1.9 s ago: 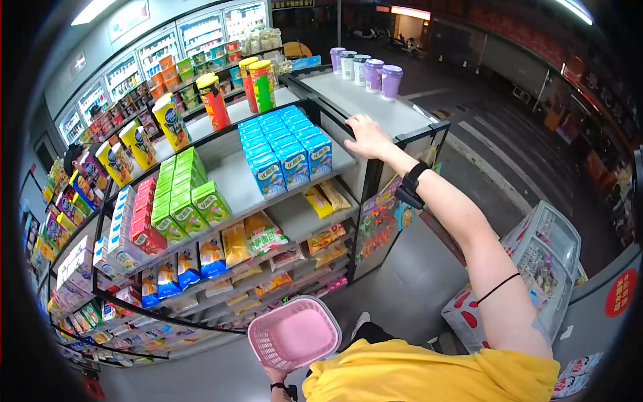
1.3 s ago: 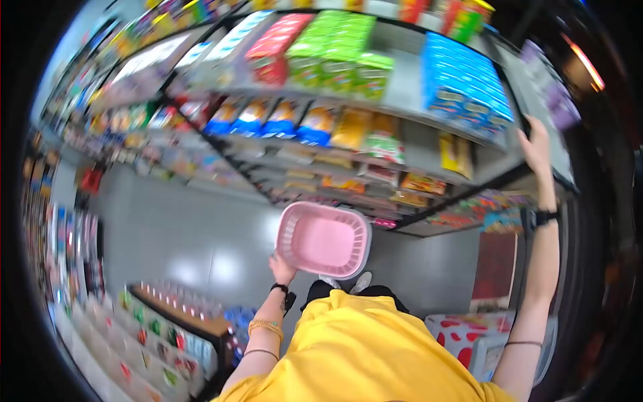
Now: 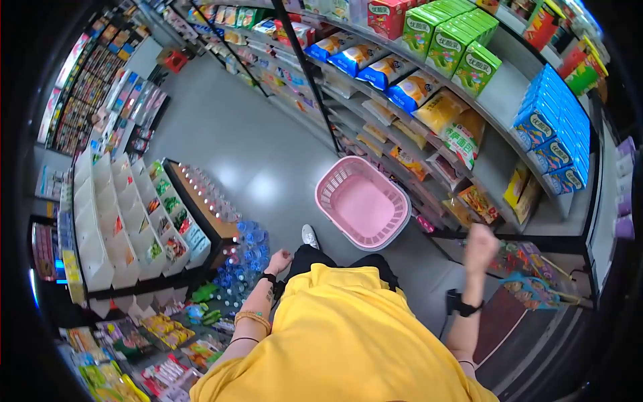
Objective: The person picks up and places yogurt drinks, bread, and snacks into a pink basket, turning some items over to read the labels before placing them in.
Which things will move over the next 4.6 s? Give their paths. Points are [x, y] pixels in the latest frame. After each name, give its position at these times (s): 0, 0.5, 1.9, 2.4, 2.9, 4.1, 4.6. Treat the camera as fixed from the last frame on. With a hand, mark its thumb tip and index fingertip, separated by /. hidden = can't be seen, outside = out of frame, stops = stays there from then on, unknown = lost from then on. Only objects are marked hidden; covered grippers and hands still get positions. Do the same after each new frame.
blue and white bread packet: [330, 46] [330, 46] [331, 39] [335, 38] [330, 41] [343, 223] [350, 199]
blue and white bread packet: [357, 57] [357, 57] [357, 57] [357, 57] [357, 57] [359, 55] [342, 52]
left hand: [291, 258]/[288, 254] [258, 215]/[257, 213] [326, 49]/[327, 32] [334, 41]/[334, 26] [320, 46]/[324, 31] [354, 58]/[344, 50] [338, 49]/[342, 49]
right hand: [476, 229]/[474, 241] [362, 288]/[362, 292] [343, 250]/[340, 249] [335, 237]/[335, 237] [338, 230]/[340, 230] [340, 221]/[349, 225] [343, 203]/[354, 201]

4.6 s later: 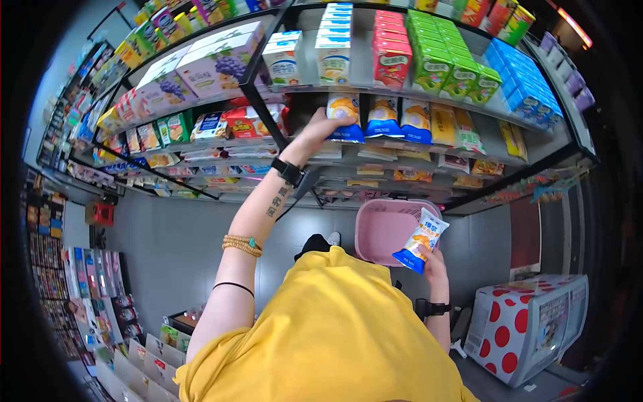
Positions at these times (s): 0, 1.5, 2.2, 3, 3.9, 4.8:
blue and white bread packet: [421, 240] [393, 225] stops
blue and white bread packet: [345, 118] [389, 232] [384, 230] stops
left hand: [355, 118]/[339, 114] [271, 302]/[267, 304] [290, 255]/[285, 253] [540, 225]/[544, 214] [527, 232]/[533, 225] [510, 231]/[514, 230]
right hand: [422, 247]/[421, 240] [385, 238]/[383, 240] [369, 243]/[367, 239] [352, 222]/[341, 222] [339, 223]/[332, 226] [327, 231]/[321, 230]

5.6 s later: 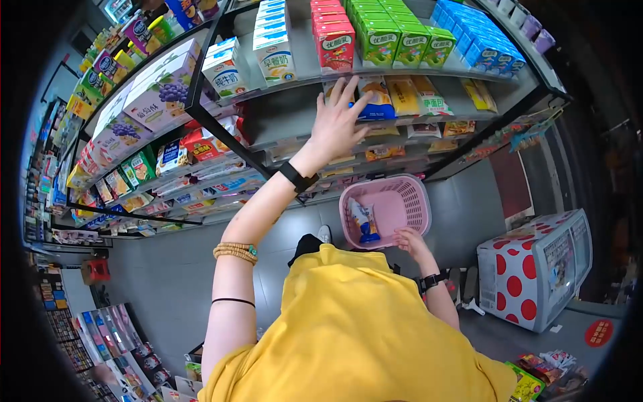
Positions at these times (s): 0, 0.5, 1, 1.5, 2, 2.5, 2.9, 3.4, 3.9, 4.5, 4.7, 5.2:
blue and white bread packet: [339, 94] [344, 98] [334, 102] [381, 192] [378, 224] [359, 212] [353, 214] [353, 214] [353, 214] [353, 214] hidden hidden
blue and white bread packet: [376, 98] [376, 98] [376, 98] [376, 98] [376, 98] [376, 98] [376, 98] [366, 97] [357, 183] [363, 213] stops
left hand: [366, 127]/[371, 95] [351, 127]/[358, 102] [337, 127]/[342, 111] [364, 236]/[380, 220] [280, 273]/[262, 264] [277, 288]/[260, 284] [281, 275]/[268, 271] [282, 281]/[277, 283] [282, 271]/[277, 272] [284, 271]/[280, 271] stops
right hand: [400, 231]/[396, 231] [397, 230]/[393, 228] [391, 220]/[386, 218] [370, 216]/[375, 193] [379, 231]/[380, 228] [365, 228]/[367, 217] [372, 121]/[384, 104] [357, 104]/[377, 87] [381, 192]/[377, 169] [364, 223]/[369, 207] [366, 222]/[369, 205] [361, 229]/[359, 211]

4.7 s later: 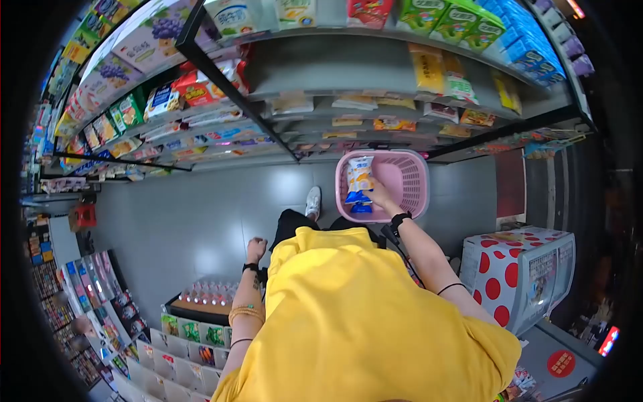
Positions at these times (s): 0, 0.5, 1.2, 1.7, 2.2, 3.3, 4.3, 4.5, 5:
orange-yellow bread packet: [427, 69] [427, 69] [427, 69] [426, 65] [417, 68] [370, 180] stops
right hand: [363, 194]/[368, 177] [356, 200]/[357, 181] [370, 162]/[370, 154] [414, 87]/[439, 65] [431, 74]/[439, 66] [377, 193]/[381, 182] [457, 78]/[477, 82] [458, 78]/[475, 85] [466, 78]/[465, 79]

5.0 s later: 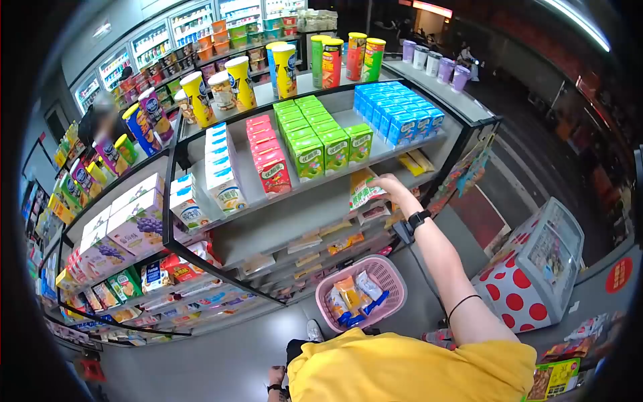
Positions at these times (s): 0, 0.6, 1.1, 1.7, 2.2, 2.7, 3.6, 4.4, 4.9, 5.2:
orange, green and white pizza bread packet: [365, 190] [376, 305] [357, 302] [364, 294] stops
left hand: [283, 366]/[284, 370] [279, 344]/[276, 347] [269, 359]/[263, 361] [272, 332]/[269, 333] [276, 323]/[272, 321] [272, 331]/[266, 325] [275, 332]/[269, 327] [283, 347]/[279, 349] [277, 356]/[275, 357] [276, 356]/[275, 359]
right hand: [369, 183]/[370, 183] [386, 306]/[381, 302] [363, 298]/[359, 298] [372, 260]/[341, 251] outside/[315, 398] [340, 299]/[343, 291] [408, 235]/[421, 219] [411, 165]/[424, 153] [406, 166]/[417, 152] [404, 165]/[409, 153]

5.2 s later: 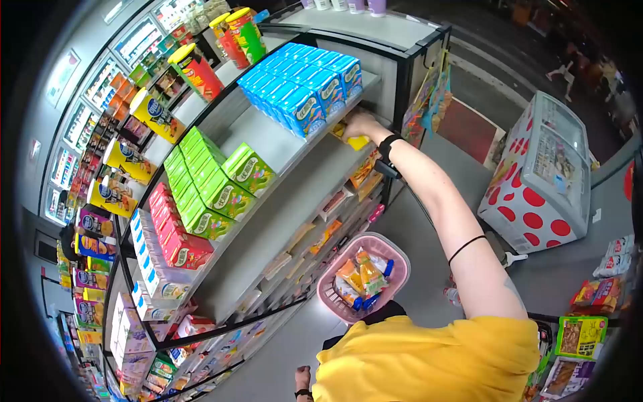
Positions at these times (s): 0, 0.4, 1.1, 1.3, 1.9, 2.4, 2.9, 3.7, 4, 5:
yellow snack packet: [351, 136] [348, 140] [389, 238] [387, 268] [377, 263] [375, 267] [375, 267] [375, 267] [375, 267] hidden
white snack packet with dark print: [251, 299] [251, 299] [251, 299] [251, 299] [251, 299] [251, 299] [251, 299] [251, 299] [247, 293] [243, 326]
left hand: [307, 367]/[308, 368] [310, 361]/[308, 361] [320, 362]/[316, 363] [328, 366]/[325, 367] [336, 379]/[333, 380] [340, 389]/[335, 387] [335, 388]/[324, 388] outside outside [357, 401]/outside
right hand: [342, 137]/[345, 117] [340, 140]/[343, 129] [401, 246]/[378, 234] [388, 270]/[385, 267] [382, 272]/[382, 259] [407, 321]/[407, 318] [414, 330]/[415, 329] [241, 305]/[237, 288] [247, 287]/[240, 272] [260, 329]/[251, 331]

